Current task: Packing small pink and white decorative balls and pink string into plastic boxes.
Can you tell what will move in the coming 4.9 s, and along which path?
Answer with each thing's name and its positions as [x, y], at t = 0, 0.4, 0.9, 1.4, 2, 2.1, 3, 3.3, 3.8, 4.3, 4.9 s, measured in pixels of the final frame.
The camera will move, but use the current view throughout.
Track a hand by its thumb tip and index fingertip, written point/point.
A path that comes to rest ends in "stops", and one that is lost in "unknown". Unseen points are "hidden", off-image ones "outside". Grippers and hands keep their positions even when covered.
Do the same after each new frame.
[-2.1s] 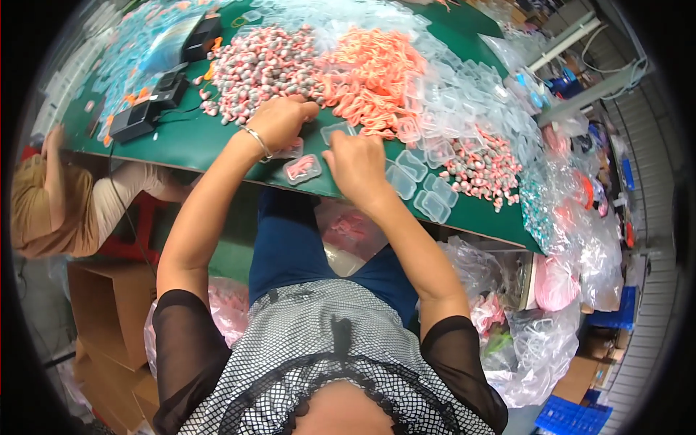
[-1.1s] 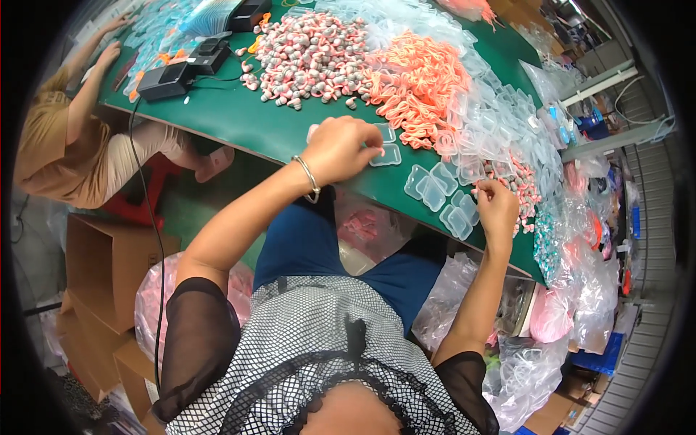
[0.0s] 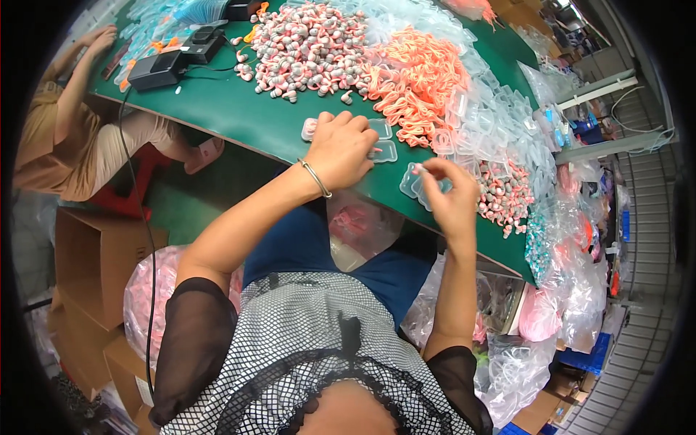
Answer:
clear hinged plastic box: [382, 140] [384, 140] [383, 142] [382, 144] [383, 145] [385, 144] [386, 154] [384, 156] [389, 175] hidden hidden
clear hinged plastic box: [415, 184] [415, 184] [415, 184] [415, 184] [415, 184] [415, 184] [415, 184] [415, 184] [415, 184] [414, 188] [382, 158]
clear hinged plastic box: [440, 179] [440, 179] [440, 179] [440, 179] [440, 179] [440, 179] [440, 179] [440, 179] [440, 179] [432, 175] [416, 172]
small pink and white ball: [416, 169] [384, 154] [384, 153] [382, 156] [383, 158] [383, 157] hidden hidden hidden hidden hidden
pink string bundle: hidden [416, 137] [419, 140] [400, 142] [389, 152] [389, 151] hidden hidden hidden hidden hidden
left hand: [364, 163]/[369, 143] [370, 164]/[373, 147] [369, 163]/[374, 147] [366, 164]/[372, 147] [366, 165]/[375, 147] [368, 165]/[376, 145] [375, 152]/[381, 145] [377, 164]/[377, 152] [386, 189]/[395, 163] [395, 195]/[405, 167] [370, 171]/[376, 139]
right hand: [423, 172]/[427, 167] [391, 161]/[394, 157] [429, 147]/[432, 138] [398, 150]/[400, 140] [396, 146]/[392, 136] [399, 135]/[396, 121] [388, 171]/[393, 147] [389, 166]/[392, 149] [443, 188]/[450, 166] [423, 189]/[439, 163] [415, 191]/[431, 178]

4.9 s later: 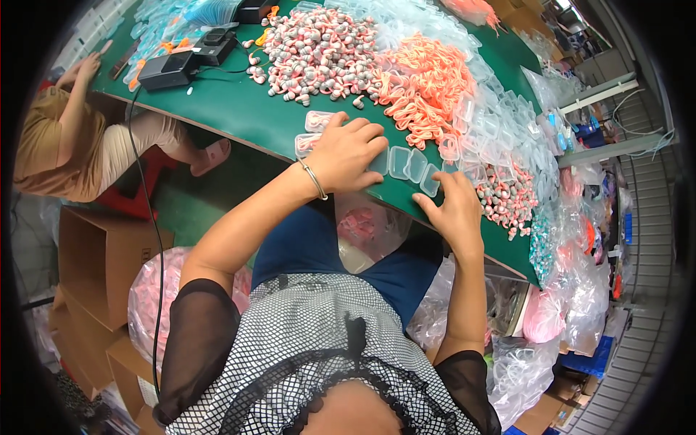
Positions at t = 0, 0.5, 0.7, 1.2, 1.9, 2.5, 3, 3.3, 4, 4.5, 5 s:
small pink and white ball: hidden hidden hidden hidden hidden hidden [480, 192] [484, 189] [393, 164] [390, 171] [390, 171]
pink string bundle: hidden hidden hidden hidden hidden hidden hidden hidden [420, 140] [418, 138] [403, 147]
left hand: [378, 174]/[385, 143] [397, 143]/[391, 137] [403, 145]/[406, 141] [370, 99]/[372, 93] [366, 104]/[370, 99] [385, 161]/[389, 156] [385, 172]/[387, 169] [379, 171]/[382, 168] [382, 162]/[389, 151] [375, 177]/[383, 155] [370, 180]/[384, 149]
right hand: [422, 194]/[438, 180] [421, 188]/[430, 192] [420, 182]/[427, 174] [397, 190]/[401, 182] [480, 199]/[483, 197] [483, 194]/[486, 189] [484, 195]/[487, 189] [483, 190]/[487, 186] [399, 173]/[398, 168] [424, 139]/[422, 133] [402, 153]/[406, 146]

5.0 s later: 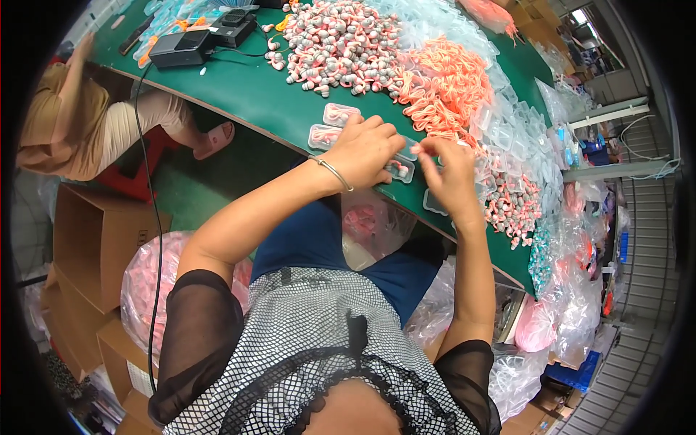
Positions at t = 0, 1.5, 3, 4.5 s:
clear hinged plastic box: [403, 160] [412, 163] [404, 170] [425, 161]
pink string bundle: [420, 149] hidden [406, 164] [425, 153]
left hand: [382, 178]/[399, 149] [398, 168]/[404, 153] [390, 162]/[397, 154] [404, 177]/[422, 140]
right hand: [418, 155]/[422, 148] [413, 172]/[417, 153] [442, 176]/[449, 156] [428, 177]/[449, 148]

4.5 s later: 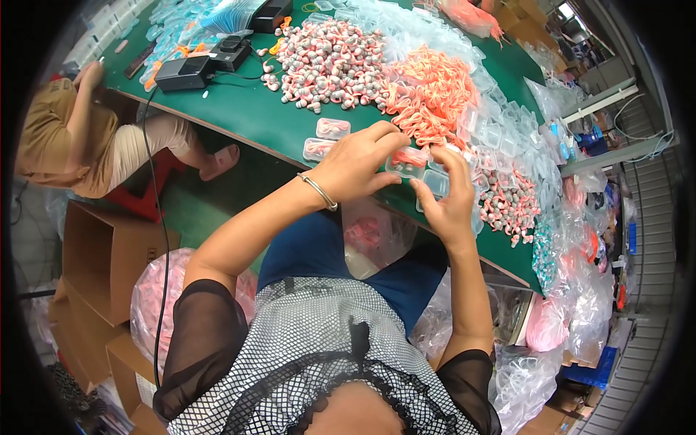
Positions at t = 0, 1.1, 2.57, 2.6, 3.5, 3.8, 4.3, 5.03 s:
clear plastic box with pink contents: [333, 129] [333, 129] [333, 129] [333, 129] [333, 129] [333, 129] [333, 129] [351, 142]
clear plastic box with pink contents: [320, 150] [320, 150] [320, 150] [320, 150] [320, 150] [320, 150] [320, 150] [355, 167]
clear hinged plastic box: [408, 162] [419, 158] [411, 183] [410, 182] [406, 170] [407, 174] [383, 163] [380, 166]
pink string bundle: [410, 157] [412, 155] hidden hidden [405, 168] [396, 166] [383, 162] hidden
left hand: [393, 182]/[406, 144] [403, 173]/[414, 134] [401, 190]/[404, 167] [401, 189]/[403, 166] [400, 179]/[404, 154] [394, 181]/[398, 163] [371, 179]/[380, 145] [356, 180]/[364, 153]
right hand: [416, 179]/[433, 149] [417, 180]/[427, 153] [411, 191]/[416, 173] [411, 191]/[417, 174] [410, 181]/[415, 161] [408, 181]/[413, 164] [431, 191]/[434, 174] [377, 172]/[379, 151]

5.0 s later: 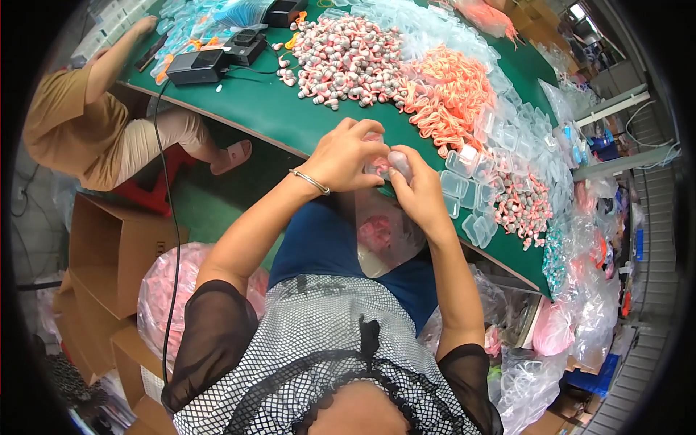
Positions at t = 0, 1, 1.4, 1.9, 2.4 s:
left hand: [374, 178]/[382, 151] [380, 217]/[382, 218] [367, 218]/[368, 218] [377, 235]/[378, 230] [379, 221]/[377, 221]
right hand: [395, 170]/[398, 149] [386, 227]/[378, 221] [380, 226]/[374, 220] [383, 226]/[381, 221] [390, 220]/[387, 213]

